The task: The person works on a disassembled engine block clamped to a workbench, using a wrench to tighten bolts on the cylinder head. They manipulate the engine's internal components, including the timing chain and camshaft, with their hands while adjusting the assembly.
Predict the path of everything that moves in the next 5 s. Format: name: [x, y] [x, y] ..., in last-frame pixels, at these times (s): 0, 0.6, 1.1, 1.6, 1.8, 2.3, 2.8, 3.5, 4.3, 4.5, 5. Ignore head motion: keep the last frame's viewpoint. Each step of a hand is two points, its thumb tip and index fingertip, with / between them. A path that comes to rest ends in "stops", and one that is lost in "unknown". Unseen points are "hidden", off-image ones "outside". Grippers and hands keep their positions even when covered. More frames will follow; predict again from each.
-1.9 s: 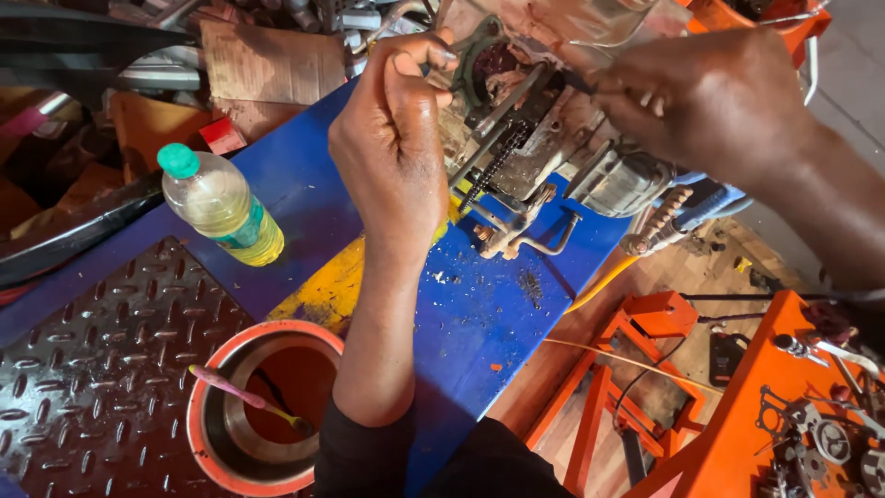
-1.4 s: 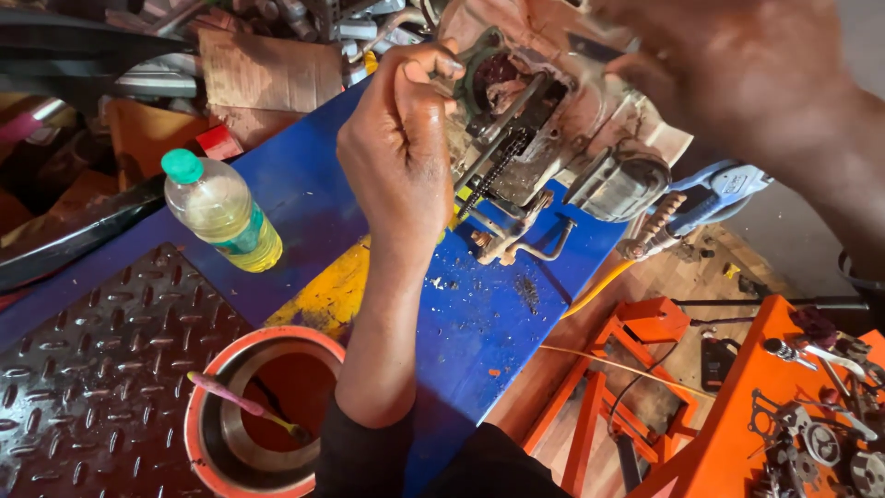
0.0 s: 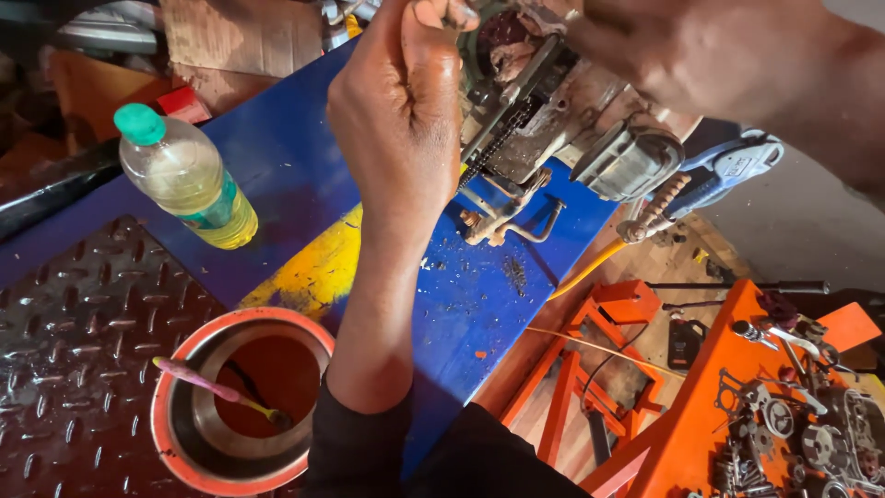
engine block with timing chain: [546, 86] [535, 78] [522, 70] [525, 68] [516, 74] [513, 78] [525, 71] [520, 66] stops
left hand: [425, 12]/[456, 30] [422, 9]/[450, 29] [422, 2]/[444, 23] [417, 2]/[435, 23] [417, 8]/[435, 26] [427, 9]/[432, 17] outside/[436, 19] outside/[439, 15] outside/[436, 17] stops

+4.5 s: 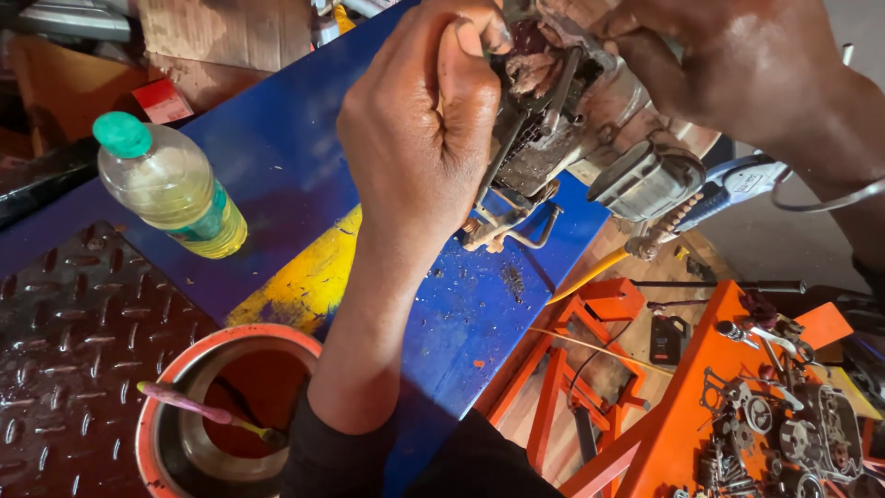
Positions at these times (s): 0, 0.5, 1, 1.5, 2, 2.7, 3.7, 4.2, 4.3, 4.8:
thin metal scraper blade: [586, 37] [583, 35] [582, 36] [584, 35] [580, 33] [589, 45] [594, 37] [589, 33] [588, 32] [610, 15]
left hand: [477, 23]/[481, 40] [476, 27]/[478, 45] [472, 26]/[475, 33] [471, 25]/[478, 43] [473, 26]/[478, 31] [470, 33]/[474, 38] [458, 27]/[469, 37] [455, 21]/[467, 39] [464, 14]/[467, 35] [469, 33]/[478, 42]
right hand: [636, 43]/[632, 39] [631, 41]/[629, 38] [632, 46]/[623, 43] [633, 51]/[633, 45] [631, 51]/[630, 46] [624, 63]/[630, 54] [639, 38]/[639, 20] unknown

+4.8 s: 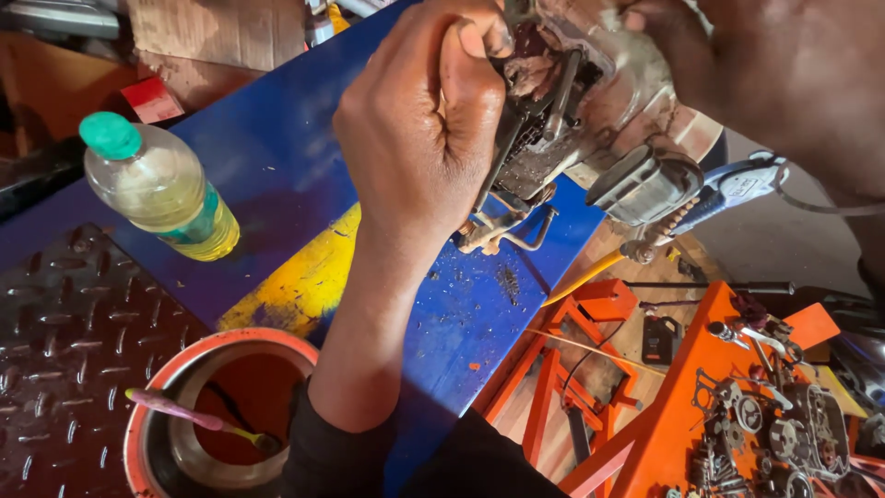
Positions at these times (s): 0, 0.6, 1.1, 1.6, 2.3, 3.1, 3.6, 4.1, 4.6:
thin metal scraper blade: [610, 17] [589, 40] hidden hidden hidden hidden hidden hidden hidden
right hand: [661, 31]/[653, 4] [623, 54]/[619, 39] [644, 53]/[630, 42] [650, 63]/[634, 61] [644, 60]/[637, 61] [630, 50]/[615, 41] [638, 58]/[616, 45] [658, 63]/[639, 63] [636, 85]/[646, 90]

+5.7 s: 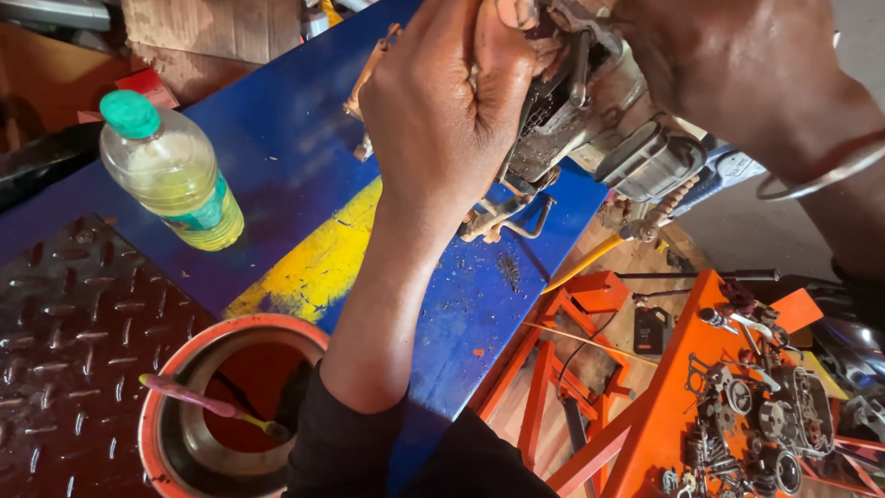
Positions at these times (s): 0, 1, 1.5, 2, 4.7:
left hand: [512, 5]/[506, 8] [512, 15]/[495, 42] [507, 14]/[492, 43] [504, 13]/[498, 24] [490, 7]/[480, 34]
right hand: [648, 35]/[621, 22] [664, 41]/[647, 33] [654, 37]/[655, 37] [633, 56]/[621, 43] [649, 64]/[638, 36]

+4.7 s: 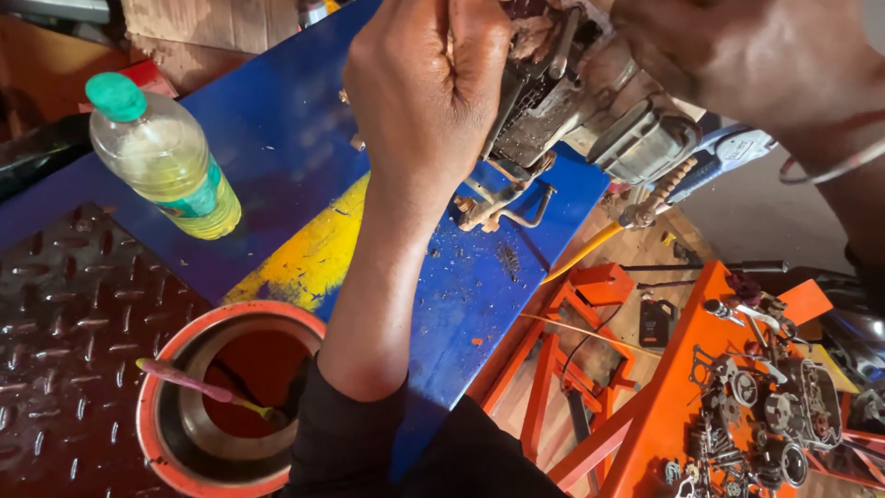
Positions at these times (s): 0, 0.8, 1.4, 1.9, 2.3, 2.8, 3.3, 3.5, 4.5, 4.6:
thin metal scraper blade: hidden hidden hidden [630, 29] [619, 13] [617, 8] hidden hidden [618, 26] [617, 30]
engine block with timing chain: [570, 69] [566, 75] [573, 76] [597, 58] [619, 57] [623, 57] [616, 62] stops
left hand: outside/[467, 13] outside/[469, 8] outside/[469, 13] outside outside outside outside outside stops

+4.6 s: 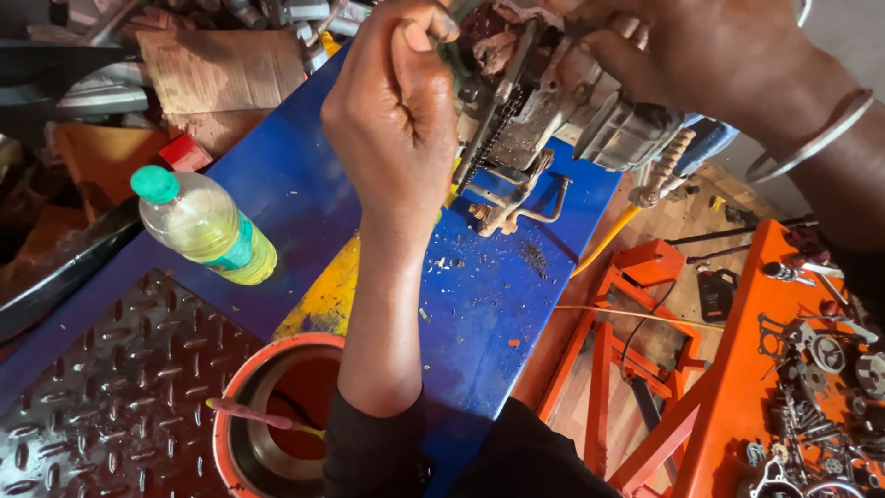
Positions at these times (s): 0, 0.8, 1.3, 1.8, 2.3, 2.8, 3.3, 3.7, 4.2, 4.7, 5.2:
right hand: [593, 48]/[579, 23] [599, 46]/[597, 14] [592, 27]/[601, 31] [573, 30]/[580, 13] [605, 27]/[609, 17] [573, 78]/[582, 61] unknown

